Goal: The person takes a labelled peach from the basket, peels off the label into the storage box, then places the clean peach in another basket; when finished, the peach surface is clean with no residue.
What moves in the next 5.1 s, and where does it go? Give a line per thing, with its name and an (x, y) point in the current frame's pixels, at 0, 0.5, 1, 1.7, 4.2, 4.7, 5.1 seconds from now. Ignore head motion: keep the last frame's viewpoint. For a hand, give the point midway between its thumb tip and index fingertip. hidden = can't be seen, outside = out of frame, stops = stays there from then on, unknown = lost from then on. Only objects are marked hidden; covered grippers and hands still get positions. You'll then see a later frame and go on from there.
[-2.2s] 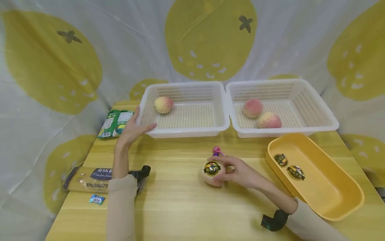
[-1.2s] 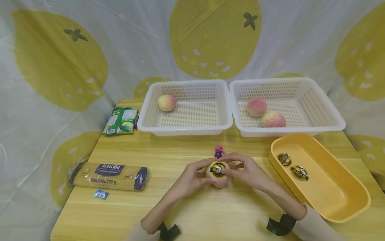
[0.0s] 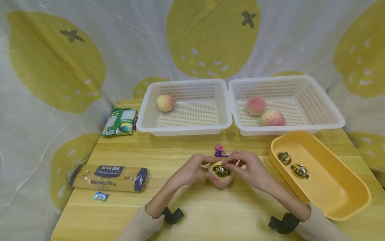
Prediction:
yellow-pink peach: (221, 176) (221, 175) (221, 174) (220, 174) (262, 119) (251, 118) (251, 118)
black and gold label: (221, 171) (251, 156) (300, 152) (294, 154) stops
left hand: (216, 169) (215, 170) (215, 169) (215, 169) (259, 117) (231, 106) (155, 103)
right hand: (220, 168) (253, 150) (302, 149) (296, 150) (329, 104) unknown

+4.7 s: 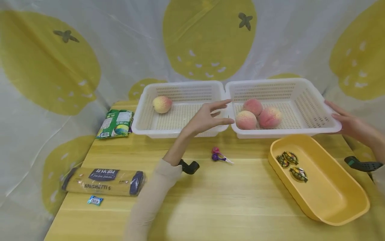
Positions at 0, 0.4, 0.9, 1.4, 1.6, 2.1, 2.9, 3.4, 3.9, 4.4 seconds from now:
yellow-pink peach: (162, 104) (162, 104) (162, 104) (162, 104) (162, 104) (161, 105) (161, 108) (163, 112) (162, 116) (164, 110)
left hand: (228, 110) (151, 106) (140, 118) stops

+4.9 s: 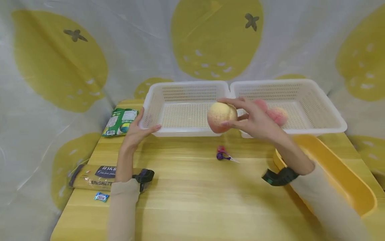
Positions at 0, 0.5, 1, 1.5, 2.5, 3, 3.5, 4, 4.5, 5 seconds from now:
yellow-pink peach: hidden (235, 175) (233, 177) (230, 177) (224, 181) (219, 179) (215, 175) stops

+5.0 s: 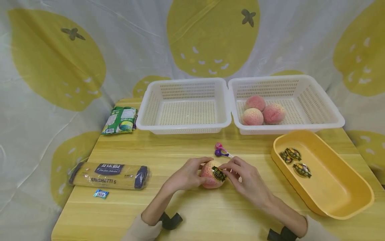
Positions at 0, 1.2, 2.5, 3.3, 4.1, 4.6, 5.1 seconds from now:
yellow-pink peach: (212, 174) (212, 174) (212, 174) (216, 174) (248, 90) (244, 89) (245, 92)
black and gold label: (218, 173) (320, 165) (314, 183) stops
left hand: (209, 171) (209, 171) (209, 171) (215, 170) (247, 85) (244, 86) (242, 87)
right hand: (218, 173) (318, 158) (329, 116) (328, 104) stops

